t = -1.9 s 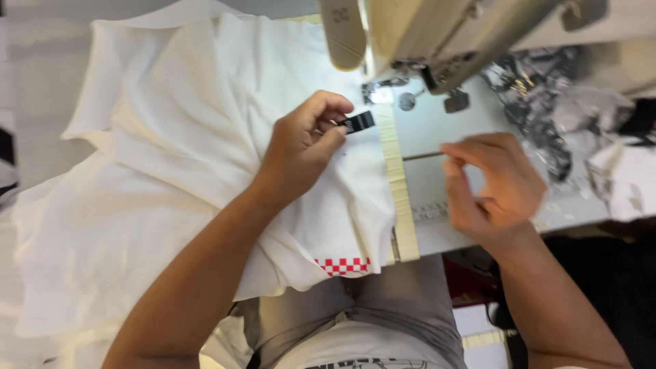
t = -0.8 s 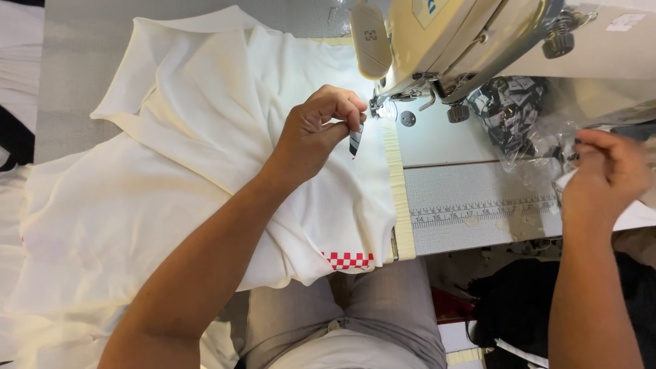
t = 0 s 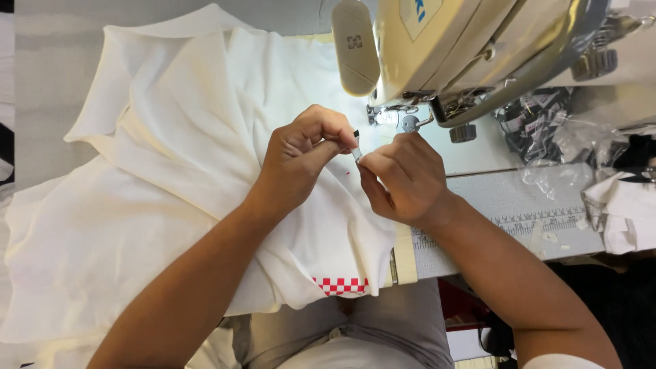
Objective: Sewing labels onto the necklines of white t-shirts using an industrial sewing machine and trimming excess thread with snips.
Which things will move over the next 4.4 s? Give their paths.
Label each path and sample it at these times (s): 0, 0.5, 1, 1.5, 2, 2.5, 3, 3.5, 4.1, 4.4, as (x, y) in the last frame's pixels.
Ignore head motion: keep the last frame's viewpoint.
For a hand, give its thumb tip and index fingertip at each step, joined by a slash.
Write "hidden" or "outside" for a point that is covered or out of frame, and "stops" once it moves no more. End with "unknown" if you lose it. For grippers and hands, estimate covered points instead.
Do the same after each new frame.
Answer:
small black label: (356, 147) (360, 136) (360, 144) (349, 152) (350, 146) (341, 154) (349, 147) (353, 145) (355, 151) (347, 156)
left hand: (342, 140)/(352, 141) (347, 139)/(356, 126) (349, 146)/(355, 134) (344, 141)/(351, 139) (341, 140)/(345, 133) (339, 142)/(344, 143) (333, 138)/(341, 131) (341, 146)/(347, 139) (343, 145)/(346, 148) (327, 160)/(324, 163)
right hand: (357, 161)/(362, 162) (371, 141)/(370, 139) (368, 144)/(365, 131) (357, 152)/(353, 152) (359, 145)/(356, 148) (352, 156)/(347, 151) (360, 142)/(362, 149) (358, 152)/(362, 147) (360, 150)/(366, 156) (353, 153)/(360, 160)

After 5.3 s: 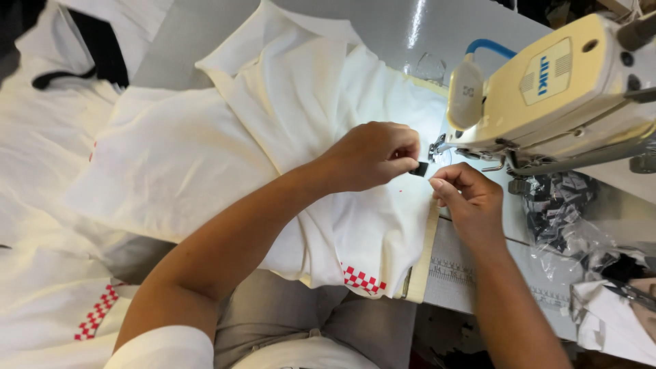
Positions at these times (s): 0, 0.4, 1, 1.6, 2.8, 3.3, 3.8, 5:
small black label: (418, 168) (448, 164) (463, 147) (472, 146) hidden hidden hidden (464, 139)
left hand: (411, 162)/(403, 167) (414, 169)/(406, 165) (416, 163)/(409, 159) (420, 154)/(417, 152) (411, 158)/(414, 162) (408, 154)/(410, 168) (401, 156)/(404, 169) (401, 154)/(414, 153)
right hand: (435, 180)/(435, 183) (432, 195)/(430, 181) (434, 195)/(430, 172) (422, 196)/(429, 164) (427, 192)/(430, 168) (429, 194)/(429, 170) (419, 206)/(427, 177) (423, 208)/(420, 181)

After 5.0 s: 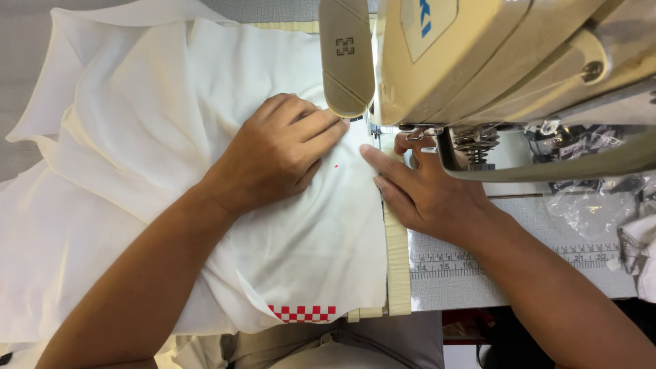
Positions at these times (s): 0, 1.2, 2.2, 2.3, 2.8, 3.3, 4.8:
small black label: (356, 118) (351, 127) (219, 52) (219, 52) hidden hidden hidden
white t-shirt with black collar and red checkered print: (190, 174) (206, 168) (185, 147) (185, 150) outside outside hidden
left hand: (322, 135)/(340, 126) (324, 109)/(320, 114) (3, 285)/outside (65, 309)/(54, 280) outside unknown
right hand: (384, 183)/(368, 152) (396, 180)/(378, 149) (373, 245)/(362, 206) (330, 321)/(299, 274) (300, 291)/(258, 271) outside (221, 249)/(215, 254)

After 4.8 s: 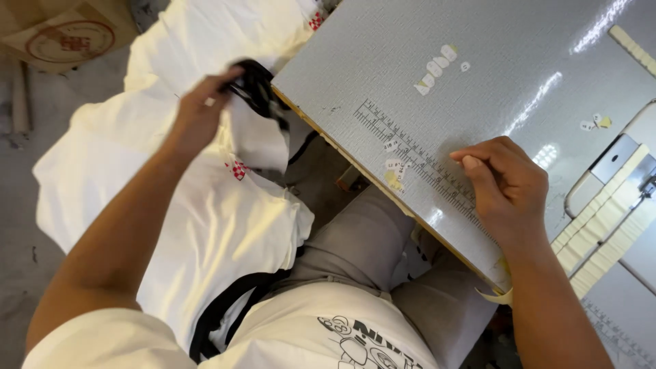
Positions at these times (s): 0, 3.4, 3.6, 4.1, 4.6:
white t-shirt with black collar and Hello Kitty print: (220, 46) outside (590, 93) (632, 42) outside
right hand: (471, 156)/(456, 156) outside (597, 308)/(598, 289) (614, 185)/(616, 168) (609, 121)/(619, 142)

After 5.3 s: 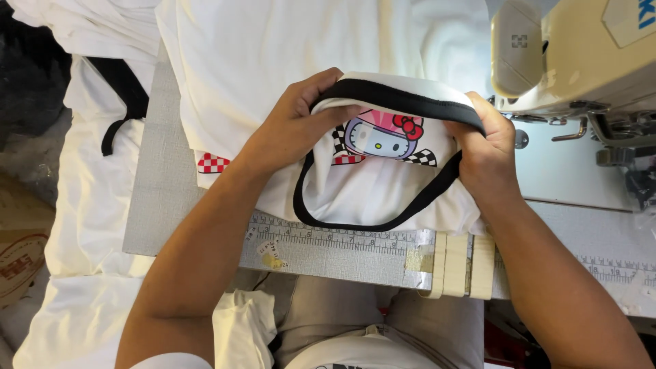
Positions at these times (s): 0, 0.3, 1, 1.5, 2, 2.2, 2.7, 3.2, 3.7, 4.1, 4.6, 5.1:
white t-shirt with black collar and Hello Kitty print: (323, 82) (326, 84) (325, 86) (326, 84) (331, 83) (335, 83) (326, 84) (328, 81) (346, 75) (382, 173) (324, 138) (299, 125)
left hand: (360, 108)/(359, 107) (369, 134)/(368, 126) (367, 134)/(371, 126) (369, 133)/(375, 120) (352, 119)/(360, 112) (373, 140)/(375, 129) (367, 126)/(367, 114) (366, 125)/(362, 115) (280, 143)/(284, 111) (195, 313)/(216, 260) (297, 153)/(268, 117) (446, 115)/(437, 111)
right hand: (448, 114)/(462, 135) (445, 114)/(449, 135) (446, 116)/(447, 135) (446, 119)/(447, 138) (400, 157)/(407, 147) (409, 150)/(411, 148) (411, 142)/(409, 136) (416, 132)/(414, 135) (423, 145)/(431, 152) (467, 307)/(444, 279) (480, 299)/(472, 270) (481, 183)/(480, 184)

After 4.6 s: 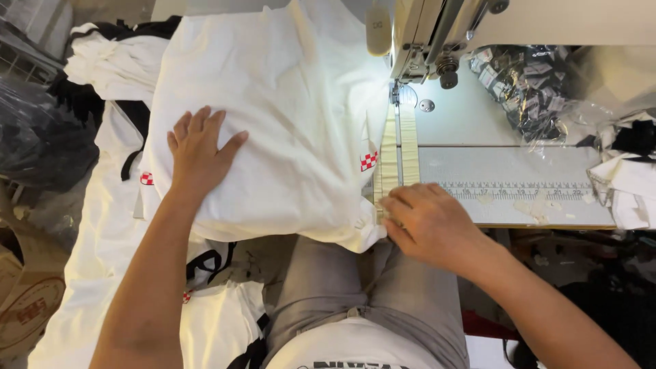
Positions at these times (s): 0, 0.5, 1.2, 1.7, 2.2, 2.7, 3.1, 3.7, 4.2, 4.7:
white t-shirt with black collar and Hello Kitty print: (266, 128) (246, 119) (256, 142) (251, 130) (251, 135) (269, 123) (263, 135) (254, 141) (246, 173) (249, 180)
left hand: (246, 137)/(226, 118) (351, 104)/(344, 102) (355, 126)/(345, 115) (359, 102)/(359, 84) (371, 126)/(351, 91) (394, 140)/(384, 91) (395, 151)/(389, 91) (383, 126)/(379, 91) (389, 138)/(376, 94) (388, 152)/(378, 95)
right hand: (385, 220)/(382, 205) (377, 141)/(379, 144) (378, 151)/(375, 151) (371, 160)/(368, 159) (378, 161)/(363, 153) (389, 157)/(382, 163) (398, 146)/(388, 133) (396, 151)/(380, 132) (400, 150)/(400, 118) (393, 147)/(381, 128)

